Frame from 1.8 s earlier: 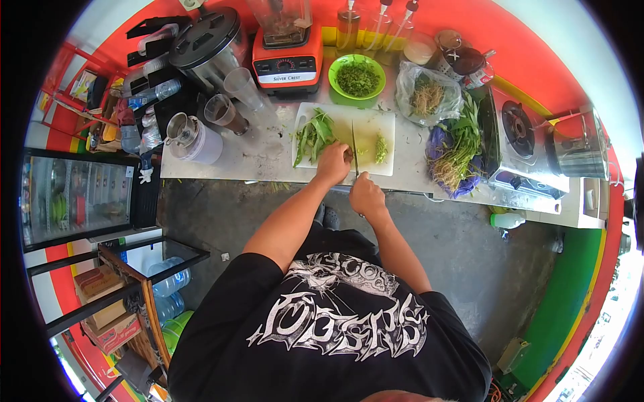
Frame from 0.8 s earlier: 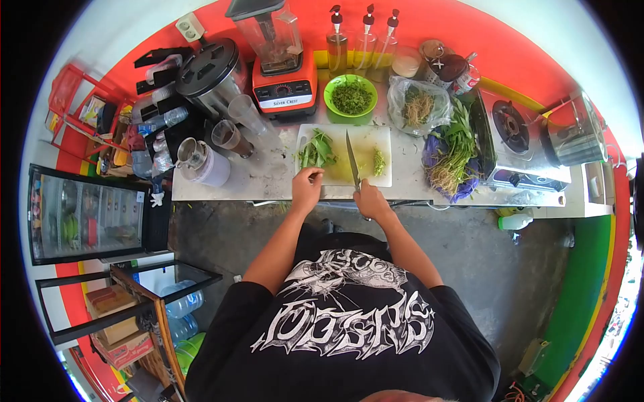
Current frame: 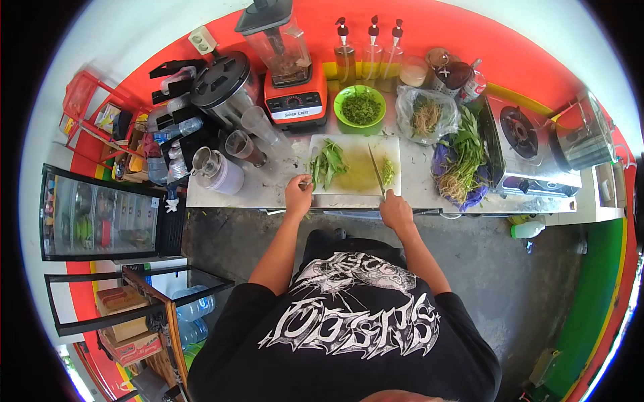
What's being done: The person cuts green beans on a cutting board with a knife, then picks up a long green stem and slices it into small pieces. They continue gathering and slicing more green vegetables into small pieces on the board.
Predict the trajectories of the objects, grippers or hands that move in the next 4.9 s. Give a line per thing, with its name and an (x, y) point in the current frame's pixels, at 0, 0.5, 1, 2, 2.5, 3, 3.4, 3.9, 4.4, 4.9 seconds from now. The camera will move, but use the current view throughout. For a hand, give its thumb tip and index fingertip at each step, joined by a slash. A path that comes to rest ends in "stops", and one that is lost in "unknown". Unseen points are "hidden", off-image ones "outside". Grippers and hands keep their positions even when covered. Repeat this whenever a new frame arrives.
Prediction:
kitchen knife: (377, 175) (396, 170) (390, 177) (387, 186) (384, 186) (377, 197) (385, 180) stops
long green leafy stem: hidden hidden hidden (333, 165) (351, 166) (351, 165) (342, 164) (356, 177) (352, 172) (363, 172)
left hand: (312, 183)/(310, 175) (310, 160)/(307, 155) (306, 153)/(310, 155) (329, 167)/(327, 160) (346, 171)/(350, 158) (344, 162)/(346, 157) (341, 156)/(342, 152) (348, 178)/(357, 173) (346, 179)/(349, 166) (358, 177)/(364, 171)
right hand: (386, 200)/(390, 196) (396, 198)/(405, 194) (390, 204)/(398, 203) (393, 211)/(399, 210) (392, 210)/(398, 210) (389, 217)/(396, 219) (397, 200)/(406, 202) (396, 192)/(401, 193) (393, 203)/(395, 199) (394, 200)/(398, 197)

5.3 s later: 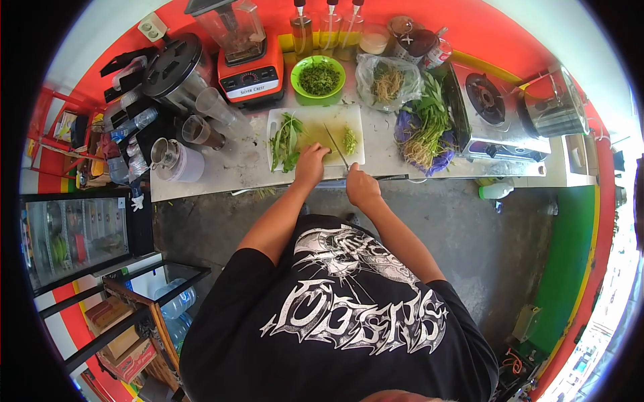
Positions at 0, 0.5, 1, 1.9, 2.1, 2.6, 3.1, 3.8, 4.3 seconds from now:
kitchen knife: (339, 151) (334, 145) (332, 141) (329, 141) (328, 138) (327, 137) stops
right hand: (354, 178)/(358, 172) (345, 175)/(348, 171) (340, 169)/(344, 163) (336, 168)/(342, 164) (336, 169)/(341, 164) (335, 168)/(340, 160) stops

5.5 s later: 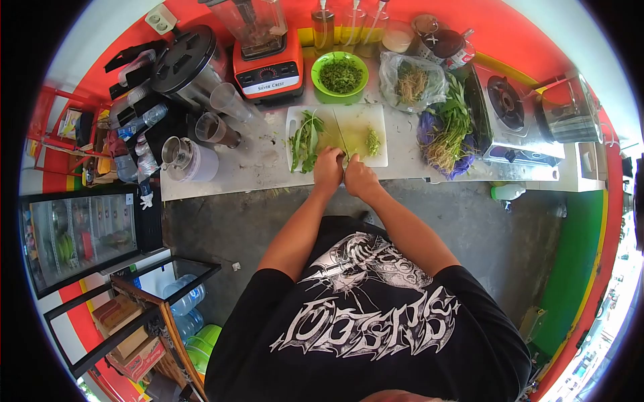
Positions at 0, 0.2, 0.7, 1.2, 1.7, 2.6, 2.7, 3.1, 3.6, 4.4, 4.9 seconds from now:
kitchen knife: (343, 140) (342, 140) (342, 143) (368, 139) (355, 139) (351, 137) (350, 139) (350, 143) (347, 142) stops
right hand: (351, 169)/(356, 163) (350, 173)/(356, 167) (349, 172)/(354, 164) (370, 166)/(375, 164) (362, 166)/(369, 162) (358, 169)/(364, 158) (358, 170)/(364, 161) (359, 173)/(364, 163) (359, 172)/(364, 164) (356, 177)/(362, 172) (354, 175)/(361, 170)

